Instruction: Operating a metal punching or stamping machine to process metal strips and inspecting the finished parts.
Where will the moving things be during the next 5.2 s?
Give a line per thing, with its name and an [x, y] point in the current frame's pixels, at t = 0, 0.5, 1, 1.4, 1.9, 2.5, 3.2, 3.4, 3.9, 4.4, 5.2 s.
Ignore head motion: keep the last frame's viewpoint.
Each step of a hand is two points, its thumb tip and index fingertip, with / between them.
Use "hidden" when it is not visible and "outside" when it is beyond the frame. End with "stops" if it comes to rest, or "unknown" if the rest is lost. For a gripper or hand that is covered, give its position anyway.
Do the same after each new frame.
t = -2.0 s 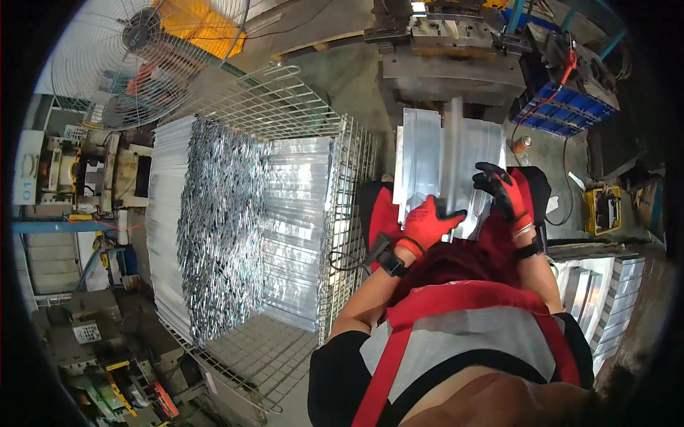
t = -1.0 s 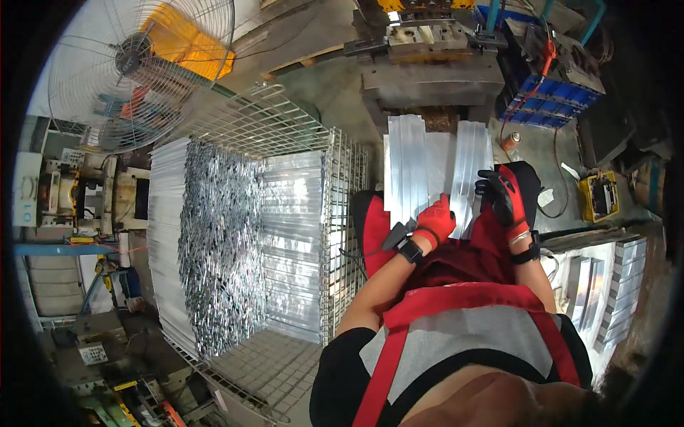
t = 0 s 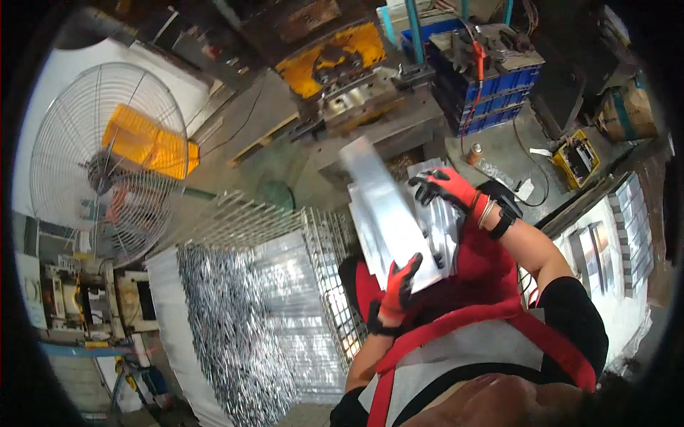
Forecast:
flat silver metal strip: [391, 213] [320, 240] [323, 246] [326, 252] [336, 260] stops
orange air blow gun: [479, 53] [481, 57] [497, 52] [466, 88] [396, 137] [388, 135] [387, 129] [385, 129] [396, 130] [387, 137] [385, 145]
left hand: [417, 271]/[419, 253] [363, 263]/[365, 257] [361, 271]/[365, 263] [363, 277]/[370, 268] [368, 285]/[371, 271] [371, 284]/[370, 270] [369, 284]/[370, 270] [368, 283]/[370, 268] [367, 283]/[369, 268] [371, 286]/[373, 269] [372, 285]/[372, 273]
right hand: [426, 178]/[423, 179] [473, 69]/[482, 67] [504, 66]/[496, 66] [481, 114]/[475, 98] [416, 155]/[412, 129] [406, 154]/[407, 132] [401, 148]/[406, 129] [400, 147]/[404, 130] [410, 148]/[416, 131] [401, 156]/[407, 138] [405, 160]/[403, 138]

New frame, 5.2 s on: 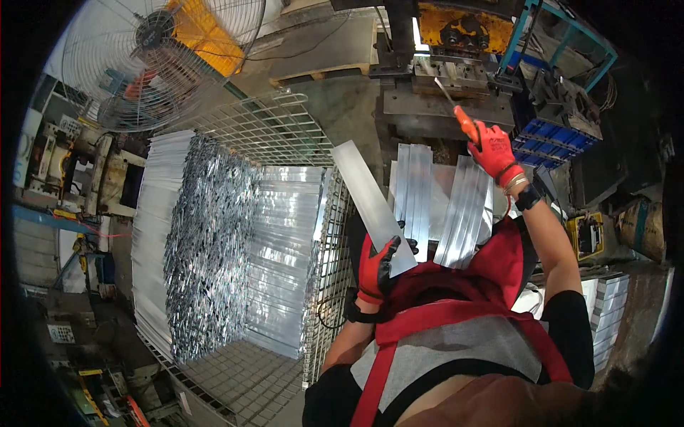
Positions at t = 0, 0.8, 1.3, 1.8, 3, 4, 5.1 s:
flat silver metal strip: [373, 207] [386, 200] [377, 178] [390, 169] [460, 127] [456, 127] [473, 149]
orange air blow gun: [465, 122] [506, 119] [583, 115] [560, 102] stops
left hand: [396, 242]/[399, 231] [403, 236]/[404, 225] [401, 239]/[396, 222] [412, 226]/[411, 213] [451, 170]/[467, 177] [458, 163]/[461, 173] [416, 171]/[386, 146]
right hand: [470, 145]/[477, 125] [501, 143]/[506, 119] [569, 122]/[572, 121] [557, 115]/[560, 113] [468, 119]/[469, 129] [461, 116]/[458, 123] [477, 156]/[482, 149]

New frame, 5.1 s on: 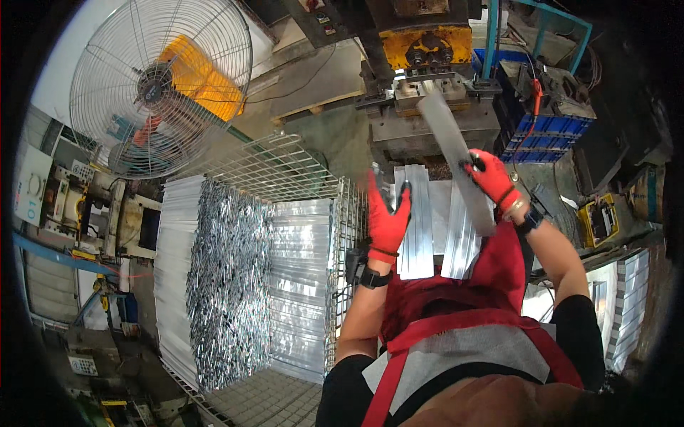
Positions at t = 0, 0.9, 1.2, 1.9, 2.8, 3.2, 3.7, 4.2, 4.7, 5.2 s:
flat silver metal strip: [460, 160] [443, 137] [444, 139] [444, 141] [448, 152] [471, 190] [477, 201] [477, 199] [462, 234] [462, 224]
left hand: [405, 191]/[375, 171] [442, 177]/[463, 190] [447, 179]/[463, 193] [448, 179]/[463, 191] [453, 208]/[463, 197] [459, 272]/[445, 241] [461, 285]/[441, 250] [464, 292]/[446, 252] [429, 262]/[442, 246] [444, 272]/[455, 242]
right hand: [464, 166]/[468, 159] [447, 125]/[451, 134] [445, 126]/[449, 133] [451, 128]/[445, 129] [458, 136]/[452, 137] [471, 223]/[459, 191] [469, 258]/[453, 210] [468, 251]/[456, 209] [469, 236]/[460, 202] [473, 227]/[454, 211]

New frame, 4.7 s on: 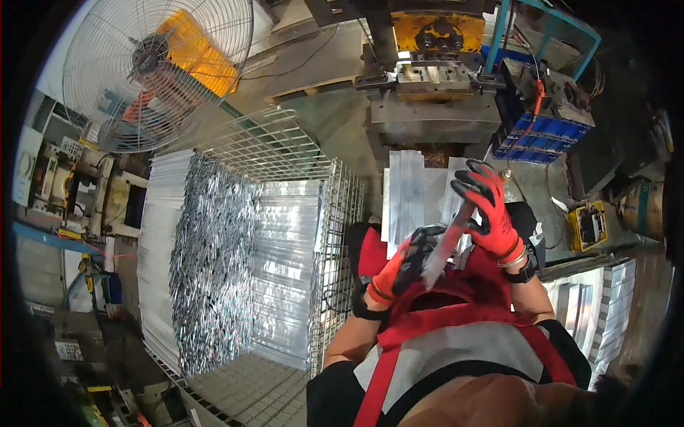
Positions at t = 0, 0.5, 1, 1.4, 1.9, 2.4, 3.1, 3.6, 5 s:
flat silver metal strip: [460, 222] [461, 211] [462, 189] [464, 182] [451, 190] hidden hidden hidden [434, 177]
left hand: [424, 249]/[438, 233] [441, 259]/[451, 230] [453, 274]/[433, 223] [455, 274]/[430, 223] [450, 268]/[427, 229] [421, 263]/[407, 240] [309, 216]/[314, 218] [320, 178]/[310, 192] [321, 187]/[309, 200]
right hand: [466, 224]/[461, 188] [471, 216]/[454, 197] [462, 220]/[455, 186] [470, 220]/[467, 190] [455, 222]/[447, 204] unknown

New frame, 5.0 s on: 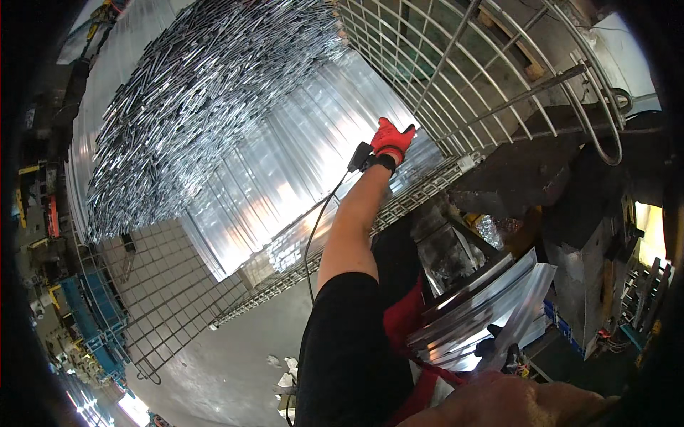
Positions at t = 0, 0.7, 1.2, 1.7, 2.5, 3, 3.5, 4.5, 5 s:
flat silver metal strip: [520, 318] [530, 334] [561, 375] outside outside [511, 422] outside outside outside
flat silver metal strip: hidden [347, 104] [489, 333] [505, 406] [483, 384] [510, 410] [535, 425] outside outside
left hand: [413, 132]/[383, 124] [356, 140]/[338, 122] [379, 395]/[384, 377] outside [457, 394]/[472, 394] outside/[506, 411] outside/[516, 422] outside/[496, 426] outside
right hand: [503, 324]/[495, 312] [512, 347]/[502, 330] [540, 396]/[541, 364] outside/[523, 416] outside/[487, 419] outside/[492, 424] outside/[510, 425] outside outside

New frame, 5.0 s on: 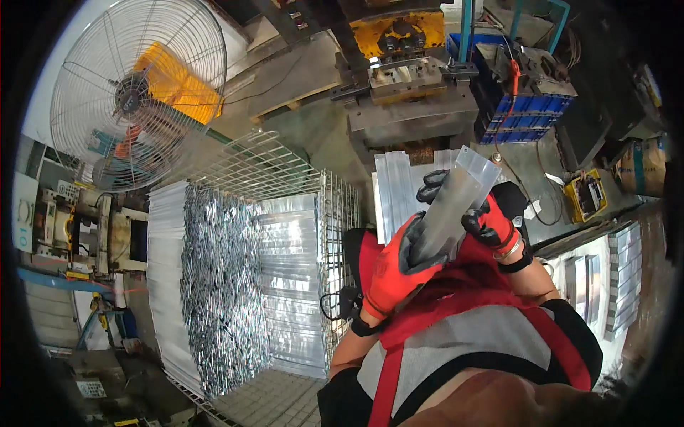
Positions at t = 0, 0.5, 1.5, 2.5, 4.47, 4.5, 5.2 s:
flat silver metal strip: [456, 205] [458, 206] [468, 207] [479, 215] [391, 180] [391, 175] [482, 213]
flat silver metal strip: [448, 210] [451, 209] [461, 207] [470, 207] [387, 181] [386, 176] [477, 208]
left hand: [439, 267]/[415, 217] [448, 269]/[433, 219] [459, 269]/[437, 225] [459, 265]/[430, 214] [394, 203]/[396, 178] [400, 205]/[397, 176] [451, 273]/[432, 220]
right hand: [462, 225]/[448, 184] [453, 236]/[437, 178] [469, 227]/[449, 182] [496, 233]/[456, 177] [438, 233]/[424, 196] [439, 224]/[434, 175] [501, 244]/[461, 185]

